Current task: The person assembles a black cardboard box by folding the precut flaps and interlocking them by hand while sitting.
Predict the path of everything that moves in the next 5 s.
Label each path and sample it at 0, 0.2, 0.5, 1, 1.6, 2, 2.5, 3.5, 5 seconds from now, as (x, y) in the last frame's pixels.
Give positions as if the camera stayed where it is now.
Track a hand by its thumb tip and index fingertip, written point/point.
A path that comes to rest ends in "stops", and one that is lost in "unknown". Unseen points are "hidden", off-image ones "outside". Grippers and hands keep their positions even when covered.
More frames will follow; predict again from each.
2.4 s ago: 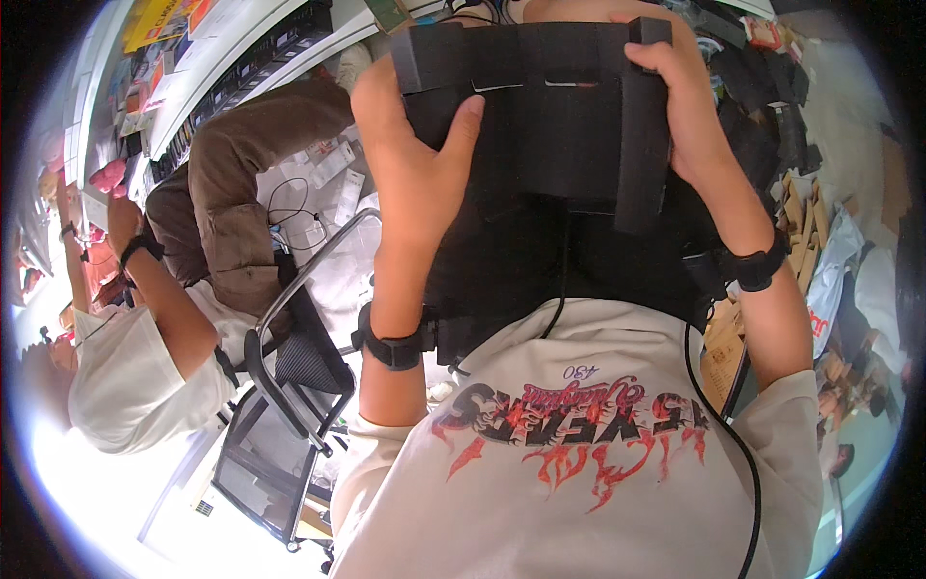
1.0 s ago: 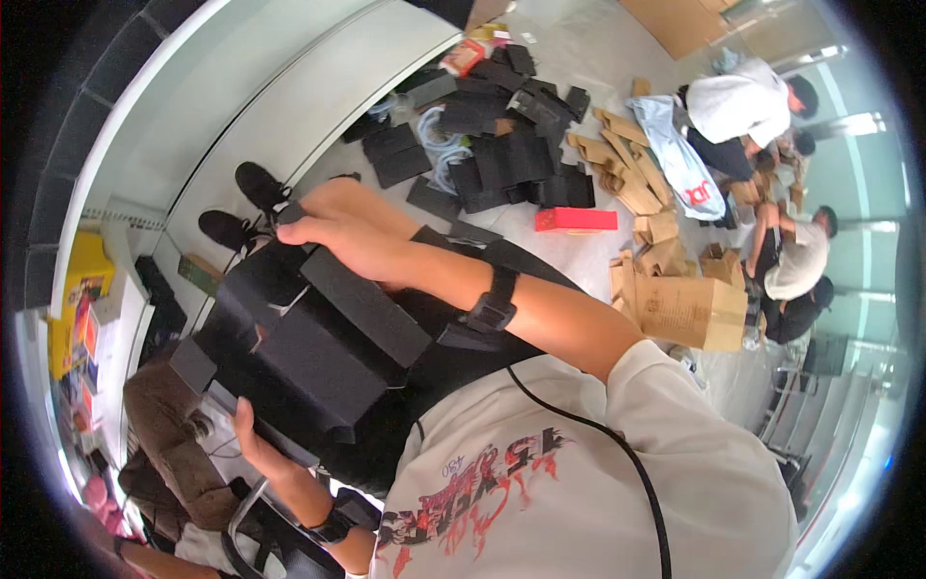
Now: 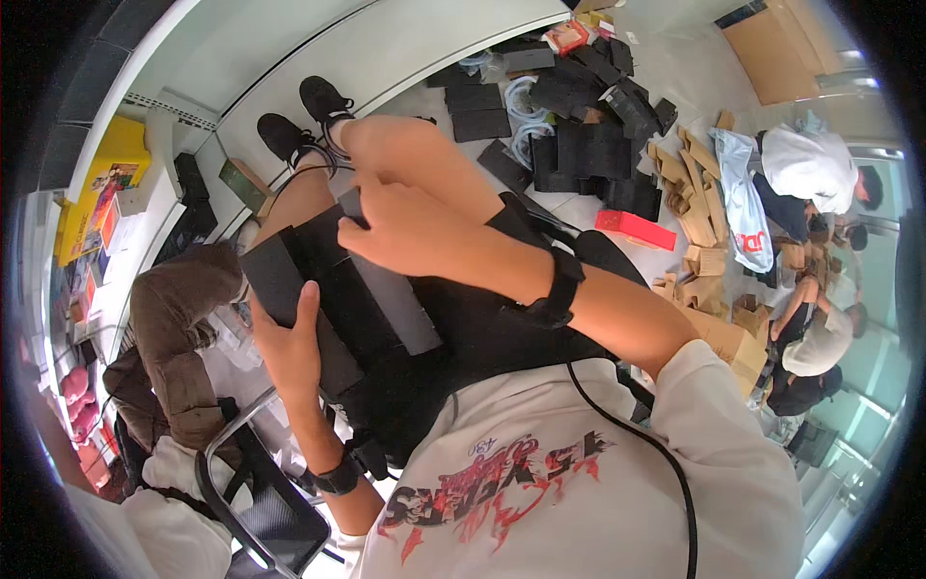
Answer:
black cardboard box blank: (340, 297) (333, 307) (324, 299) (328, 301) (334, 308) (319, 289) (330, 309) (352, 313) (341, 306)
left hand: (308, 284)/(263, 275) (290, 302)/(237, 307) (245, 302)/(228, 306) (247, 304)/(223, 308) (289, 304)/(247, 290) (288, 298)/(259, 278) (311, 324)/(267, 297) (298, 309)/(304, 329) (298, 306)/(295, 327)
right hand: (343, 229)/(368, 195) (335, 230)/(354, 203) (330, 211)/(343, 191) (334, 193)/(358, 193) (309, 231)/(337, 204) (303, 220)/(323, 224) (320, 240)/(347, 220) (339, 257)/(374, 232) (327, 255)/(356, 223)

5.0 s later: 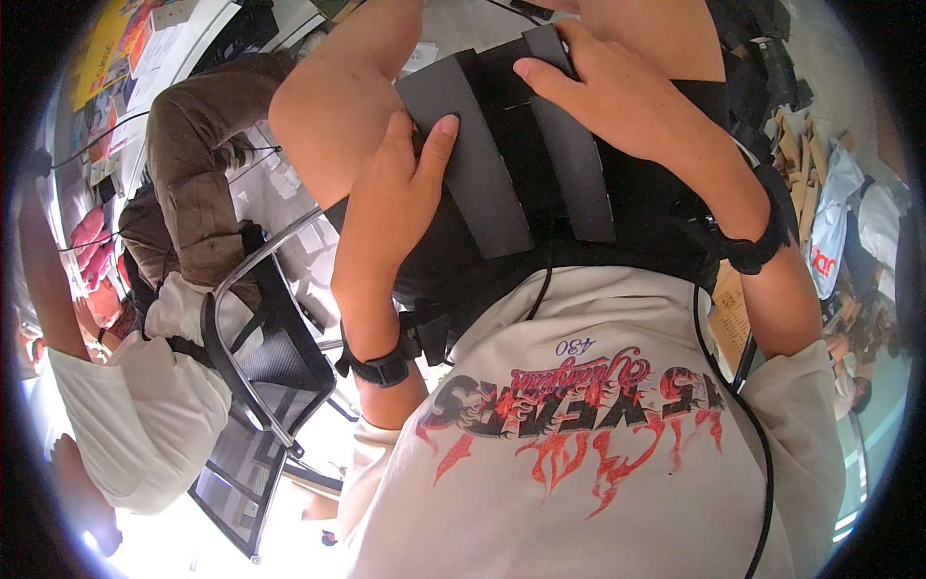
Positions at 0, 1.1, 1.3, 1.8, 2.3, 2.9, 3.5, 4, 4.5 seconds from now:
left hand: (447, 120)/(420, 146) (452, 123)/(424, 149) (453, 125)/(425, 149) (455, 124)/(425, 148) (460, 126)/(428, 150) stops
right hand: (525, 67)/(557, 44) (531, 72)/(569, 52) (534, 72)/(581, 47) (532, 70)/(582, 48) (537, 73)/(586, 53) (543, 77)/(588, 55) (531, 78)/(570, 55) (535, 78)/(586, 61) unknown

